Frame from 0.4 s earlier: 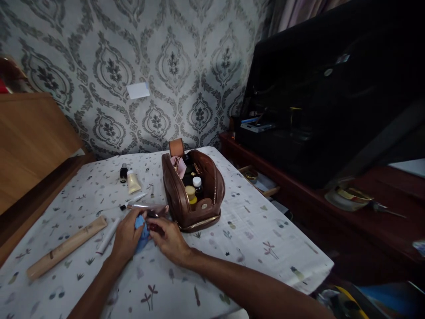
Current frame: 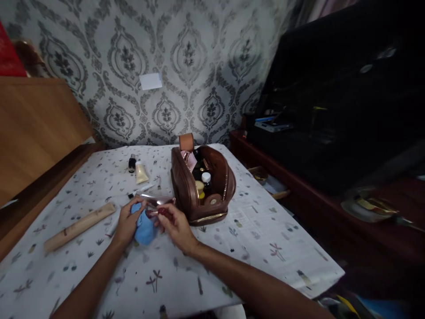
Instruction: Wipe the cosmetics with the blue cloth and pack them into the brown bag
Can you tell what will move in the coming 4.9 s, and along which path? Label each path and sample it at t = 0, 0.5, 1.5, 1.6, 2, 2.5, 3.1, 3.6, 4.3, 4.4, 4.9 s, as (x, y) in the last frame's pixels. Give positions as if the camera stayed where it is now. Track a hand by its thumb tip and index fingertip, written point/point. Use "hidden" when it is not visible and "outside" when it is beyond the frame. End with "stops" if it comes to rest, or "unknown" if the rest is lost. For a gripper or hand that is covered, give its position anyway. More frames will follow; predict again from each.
blue cloth: (143, 227) (150, 233) (149, 242) (150, 246) (151, 253) (185, 257) (182, 260) (182, 261) (187, 250) stops
small lip gloss with red cap: (152, 212) (155, 215) (163, 224) (169, 224) (192, 211) (221, 183) hidden hidden (208, 173) (206, 175) hidden
left hand: (147, 201)/(147, 204) (152, 212)/(151, 217) (156, 210)/(159, 213) (156, 210)/(161, 211) (166, 216)/(170, 218) (185, 232)/(204, 205) (180, 241)/(202, 208) (180, 239)/(201, 207) (179, 234)/(197, 203) (179, 232)/(198, 204) (178, 237)/(198, 204)
right hand: (157, 215)/(156, 209) (158, 216)/(159, 212) (164, 229)/(161, 218) (169, 228)/(166, 216) (197, 213)/(191, 200) (226, 182)/(222, 170) (213, 171)/(210, 170) (214, 168)/(211, 168) (211, 177)/(209, 174) (209, 178)/(208, 176) (201, 180)/(198, 179)

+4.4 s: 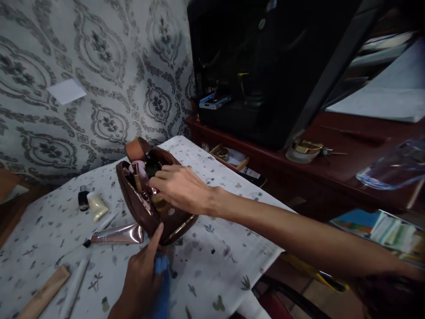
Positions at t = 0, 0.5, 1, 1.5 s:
blue cloth: (161, 287) (160, 289) (161, 289) (155, 304)
left hand: (152, 264)/(158, 225) (151, 272)/(159, 224) (152, 273)/(162, 224) (155, 264)/(163, 224)
right hand: (157, 192)/(155, 190) (151, 196)/(148, 196) (153, 196)/(147, 198) (150, 208)/(152, 213)

